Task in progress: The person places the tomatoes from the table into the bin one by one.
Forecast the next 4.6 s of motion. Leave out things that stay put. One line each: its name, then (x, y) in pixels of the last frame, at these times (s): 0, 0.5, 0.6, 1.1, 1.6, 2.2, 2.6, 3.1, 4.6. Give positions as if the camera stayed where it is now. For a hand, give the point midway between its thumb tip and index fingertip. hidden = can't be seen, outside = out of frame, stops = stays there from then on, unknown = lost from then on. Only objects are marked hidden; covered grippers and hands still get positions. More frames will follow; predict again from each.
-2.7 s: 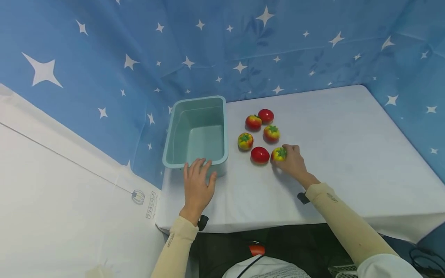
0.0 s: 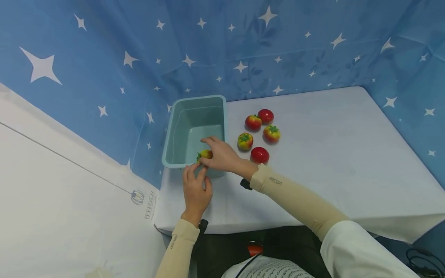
red and yellow tomato: (204, 157) (196, 147) stops
red and yellow tomato: (259, 155) (259, 155) (259, 155) (259, 155) (254, 154) (266, 153) (271, 154) (274, 152) (219, 135)
right hand: (203, 151) (229, 132) (238, 129) (263, 141) (256, 159) (271, 154) (276, 153) (279, 151) (223, 134)

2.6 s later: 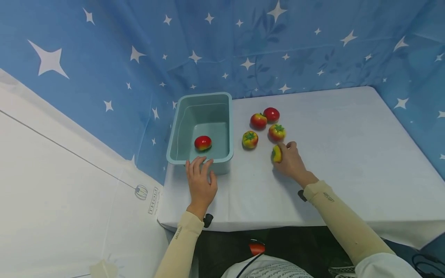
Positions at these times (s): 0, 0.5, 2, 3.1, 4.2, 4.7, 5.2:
red and yellow tomato: (277, 154) (280, 152) (225, 134) (206, 148) (194, 158) stops
right hand: (281, 153) (285, 150) (228, 132) (207, 148) (247, 133) (253, 142) (250, 142)

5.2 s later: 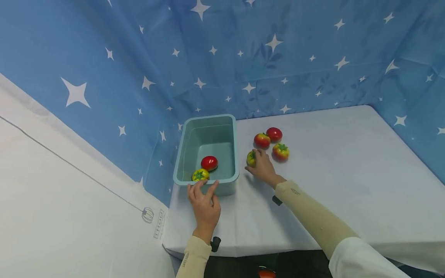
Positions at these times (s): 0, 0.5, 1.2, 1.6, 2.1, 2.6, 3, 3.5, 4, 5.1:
red and yellow tomato: (252, 159) (252, 163) (254, 152) (244, 145) (229, 147) (217, 157) (213, 165) (223, 171) stops
right hand: (253, 159) (255, 161) (256, 151) (246, 142) (231, 144) (218, 156) (216, 165) (221, 160) (251, 139) (295, 142)

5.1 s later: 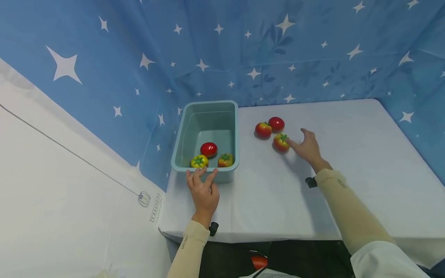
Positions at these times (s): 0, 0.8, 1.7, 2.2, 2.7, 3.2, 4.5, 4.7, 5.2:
red and yellow tomato: (281, 143) (282, 142) (285, 138) (269, 133) (262, 131) (247, 132) (219, 140) stops
right hand: (299, 134) (287, 141) (289, 137) (272, 133) (265, 130) (250, 131) (221, 140) (221, 140) (224, 137)

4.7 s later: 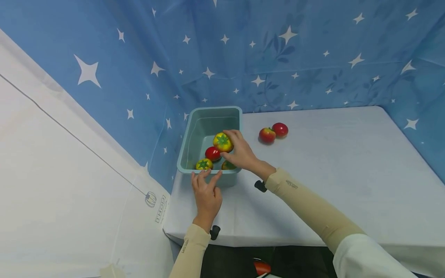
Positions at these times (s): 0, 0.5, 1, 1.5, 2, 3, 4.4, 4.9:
right hand: (225, 143) (229, 140) (251, 130) (273, 135) (277, 137) (268, 136) (274, 142) (264, 134)

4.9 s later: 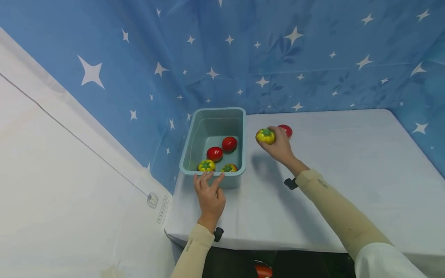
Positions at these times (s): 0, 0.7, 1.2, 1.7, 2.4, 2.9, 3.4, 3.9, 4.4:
red and yellow tomato: (265, 137) (252, 134) (236, 137) (229, 140) (224, 155) stops
right hand: (268, 136) (254, 133) (238, 135) (231, 139) (245, 134) (271, 126) (289, 130) (293, 131) (284, 131)

